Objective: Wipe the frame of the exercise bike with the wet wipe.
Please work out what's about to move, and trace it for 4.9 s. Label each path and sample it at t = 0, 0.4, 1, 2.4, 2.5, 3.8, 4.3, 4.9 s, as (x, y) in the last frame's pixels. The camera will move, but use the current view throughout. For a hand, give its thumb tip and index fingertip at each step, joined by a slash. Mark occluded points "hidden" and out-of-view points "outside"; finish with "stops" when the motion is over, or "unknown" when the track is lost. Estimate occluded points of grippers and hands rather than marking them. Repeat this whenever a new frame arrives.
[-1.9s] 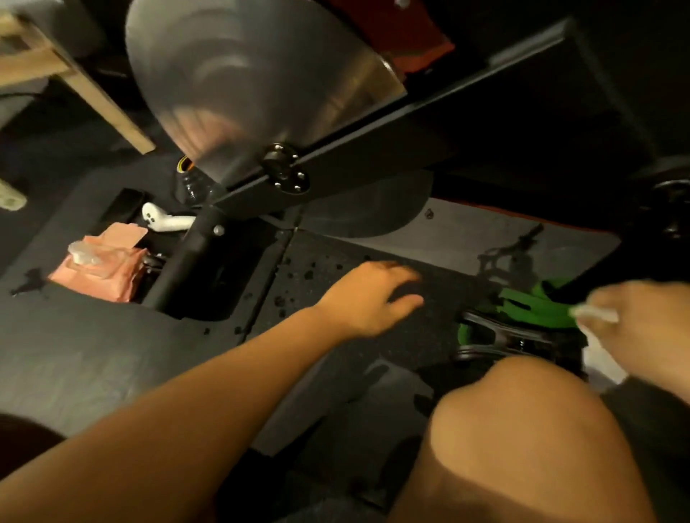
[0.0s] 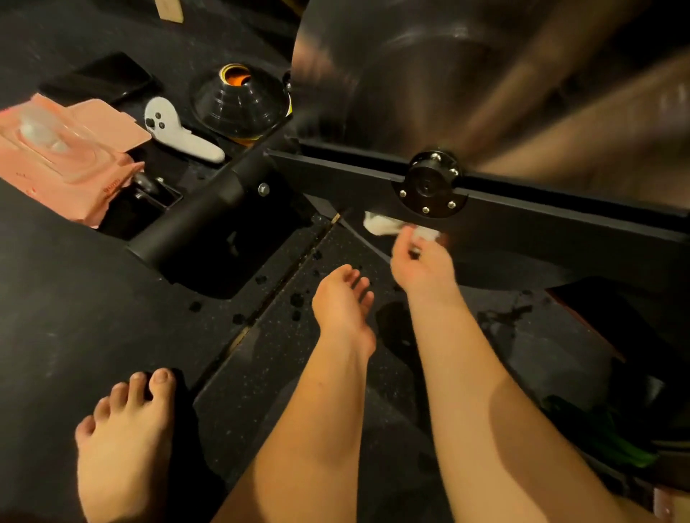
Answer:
white wet wipe: (395, 226) (378, 227) (429, 246) (505, 299) (492, 292) (409, 253) (386, 203) (463, 186)
left hand: (348, 274)/(354, 266) (360, 282)/(368, 278) (350, 266)/(357, 259) (379, 286)/(385, 275) (382, 291)/(388, 283) (226, 386)/(179, 363) (367, 203)/(352, 170) (392, 161)/(416, 176)
right hand: (446, 231)/(416, 235) (407, 226)/(396, 243) (446, 249)/(432, 260) (498, 288)/(487, 301) (476, 284)/(465, 300) (423, 252)/(387, 251) (456, 170)/(436, 181) (479, 193)/(502, 159)

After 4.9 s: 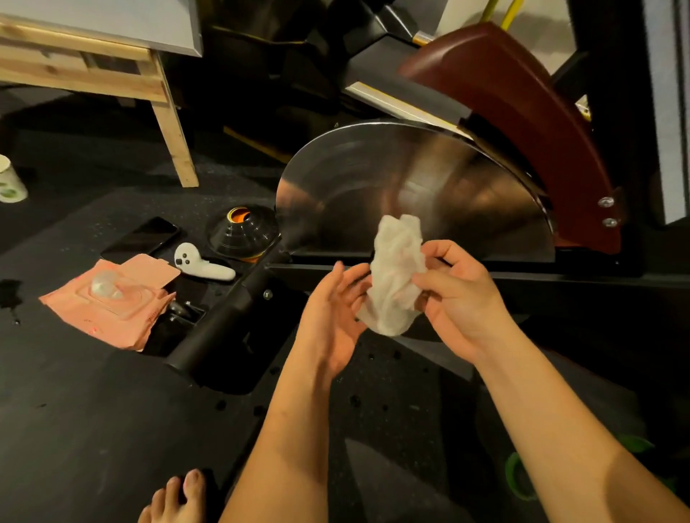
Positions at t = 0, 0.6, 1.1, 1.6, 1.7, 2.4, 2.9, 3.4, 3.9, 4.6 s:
white wet wipe: (395, 274) (414, 281) (409, 286) (428, 289) (421, 275) (337, 232) (304, 253) (311, 221) (318, 181) (451, 221)
left hand: (348, 265)/(371, 269) (377, 249)/(362, 247) (380, 264)/(374, 243) (421, 284)/(416, 279) (398, 268)/(398, 269) (383, 224)/(375, 224) (318, 232)/(318, 234) unknown
right hand: (407, 276)/(412, 254) (447, 249)/(464, 237) (449, 250)/(448, 244) (417, 274)/(422, 232) (429, 259)/(422, 234) (422, 252)/(427, 235) (435, 280)/(432, 266) (430, 348)/(437, 289) (461, 307)/(449, 301) (516, 323)/(503, 315)

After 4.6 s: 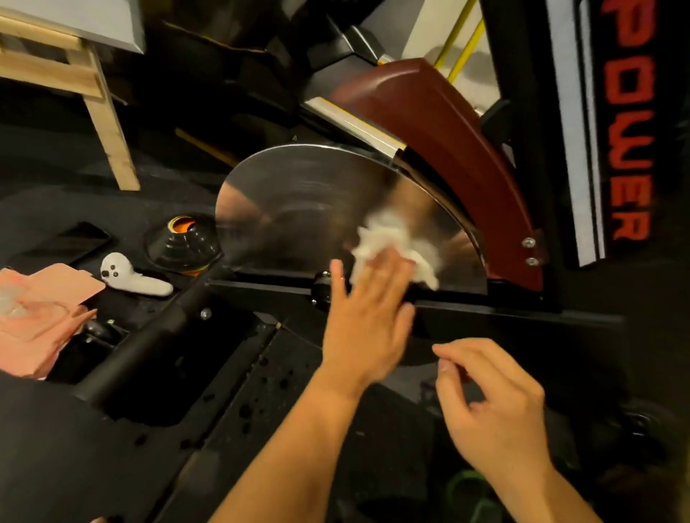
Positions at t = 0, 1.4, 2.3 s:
white wet wipe: (392, 248) (203, 283) (176, 342)
left hand: (402, 301)/(397, 256) (180, 307)/(199, 276) (160, 364)/(185, 317)
right hand: (446, 358)/(434, 349) (247, 313)/(241, 309) (248, 302)/(254, 288)

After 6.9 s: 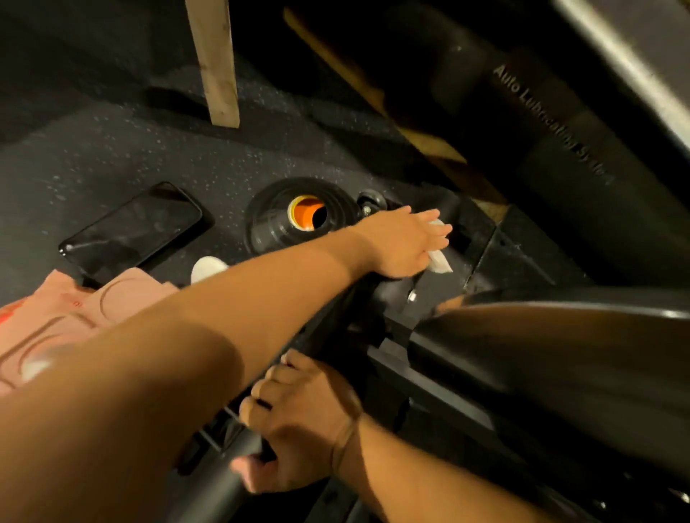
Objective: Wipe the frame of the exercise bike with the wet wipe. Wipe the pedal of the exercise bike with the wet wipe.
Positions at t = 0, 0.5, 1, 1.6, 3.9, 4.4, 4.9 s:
white wet wipe: (438, 252) (418, 303) (303, 396) (285, 412) hidden hidden hidden
left hand: (421, 253)/(441, 236) (411, 293)/(423, 302) (273, 419)/(322, 378) (198, 438)/(209, 387) unknown

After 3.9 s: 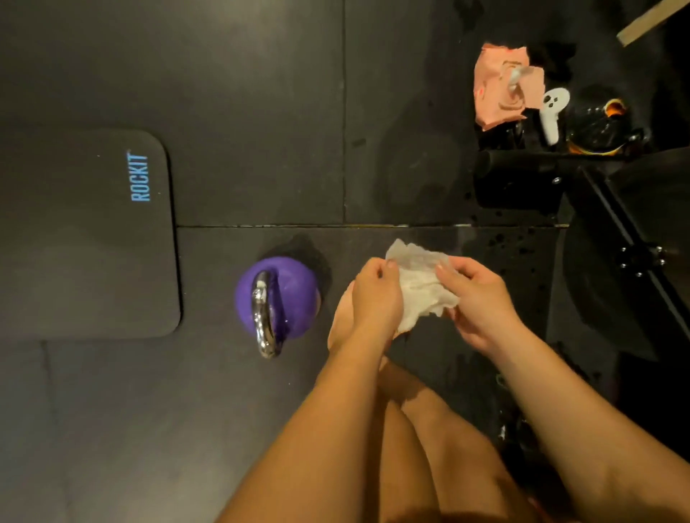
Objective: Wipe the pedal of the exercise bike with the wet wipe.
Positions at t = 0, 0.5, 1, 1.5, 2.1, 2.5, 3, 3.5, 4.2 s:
white wet wipe: (417, 284) (317, 357) outside hidden hidden hidden hidden outside outside
left hand: (388, 266)/(398, 277) (297, 295)/(292, 323) outside unknown
right hand: (441, 277)/(434, 270) (344, 345)/(341, 331) outside unknown

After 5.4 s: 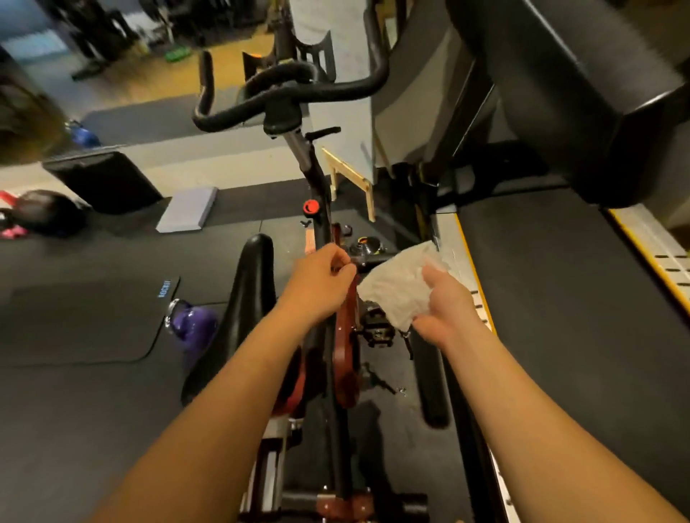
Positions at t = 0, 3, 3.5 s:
white wet wipe: (401, 284) (326, 319) hidden
left hand: (350, 260)/(351, 262) (339, 250)/(313, 237) (342, 253)/(314, 237)
right hand: (416, 270)/(408, 265) (391, 366)/(391, 369) unknown

